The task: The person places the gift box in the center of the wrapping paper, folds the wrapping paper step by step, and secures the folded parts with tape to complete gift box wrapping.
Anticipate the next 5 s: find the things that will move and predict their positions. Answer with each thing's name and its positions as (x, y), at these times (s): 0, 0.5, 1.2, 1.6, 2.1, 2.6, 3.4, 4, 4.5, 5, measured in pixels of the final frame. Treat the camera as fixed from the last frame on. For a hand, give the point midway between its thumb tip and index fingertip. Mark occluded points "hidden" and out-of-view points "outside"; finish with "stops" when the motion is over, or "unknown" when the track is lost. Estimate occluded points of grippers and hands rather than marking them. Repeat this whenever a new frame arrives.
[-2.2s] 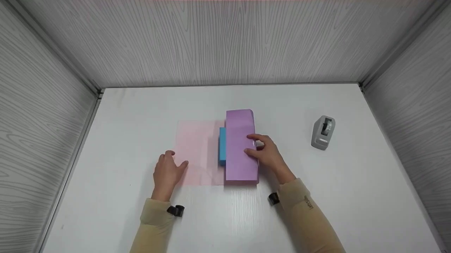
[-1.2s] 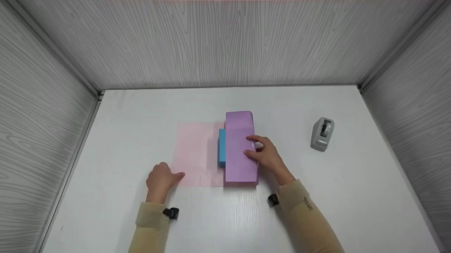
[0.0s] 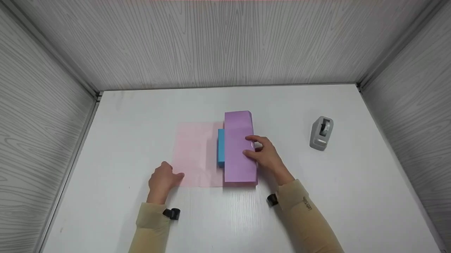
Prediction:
purple and pink wrapping paper: (216, 153) (216, 153) (216, 152) (216, 151) (225, 148) (232, 147) (236, 146) stops
left hand: (173, 170) (175, 170) (171, 156) (173, 153) (188, 148) (209, 144) (229, 147) (234, 149) stops

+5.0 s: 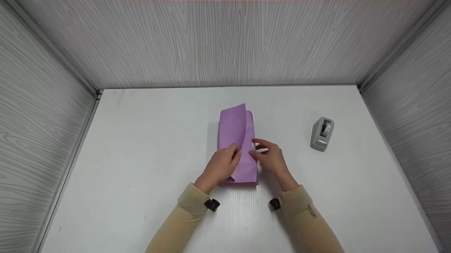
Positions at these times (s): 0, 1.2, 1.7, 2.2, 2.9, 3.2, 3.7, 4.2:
left hand: (237, 151) (236, 149) (237, 148) (243, 150) (231, 149) (223, 144) stops
right hand: (248, 142) (248, 142) (248, 142) (250, 141) (247, 143) (245, 144) (240, 147) (240, 146)

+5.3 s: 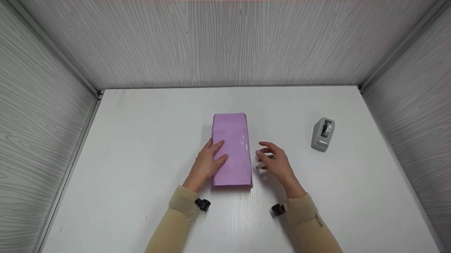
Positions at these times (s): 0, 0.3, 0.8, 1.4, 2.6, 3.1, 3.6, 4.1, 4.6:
right hand: (255, 144) (277, 142) (322, 134) (323, 136) (325, 135) (324, 140) (319, 146) stops

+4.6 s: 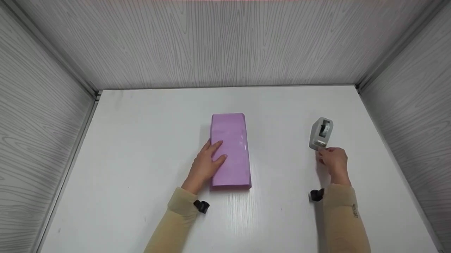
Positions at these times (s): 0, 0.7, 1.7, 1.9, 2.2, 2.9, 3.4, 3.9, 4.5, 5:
piece of clear tape: (320, 148) (315, 149) (248, 150) (244, 148) (243, 148) (243, 149) (244, 149) (246, 150) hidden hidden
right hand: (318, 147) (310, 149) (248, 152) (244, 149) (241, 148) (243, 149) (244, 150) (244, 151) (247, 150) (242, 154)

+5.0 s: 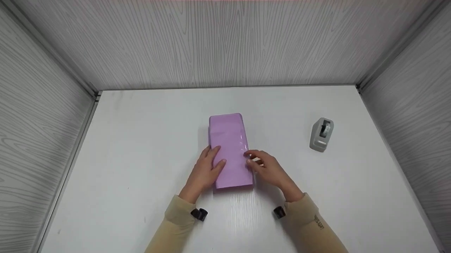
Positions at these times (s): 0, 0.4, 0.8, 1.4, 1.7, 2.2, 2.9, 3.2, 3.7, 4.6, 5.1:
purple and pink wrapping paper: (230, 150) (230, 150) (230, 143) (233, 139) stops
left hand: (220, 150) (220, 160) (220, 154) (221, 148) stops
right hand: (242, 155) (241, 160) (240, 156) (242, 148) (243, 149) (246, 147) (241, 145) stops

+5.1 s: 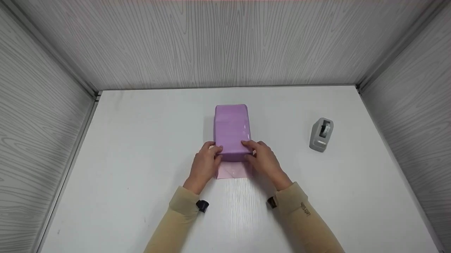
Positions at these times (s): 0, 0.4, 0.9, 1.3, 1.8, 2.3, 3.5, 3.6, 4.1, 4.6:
right hand: (241, 146) (240, 146) (241, 144) (249, 144) (248, 153) (250, 152) (250, 160) (250, 160) (248, 162) (249, 166)

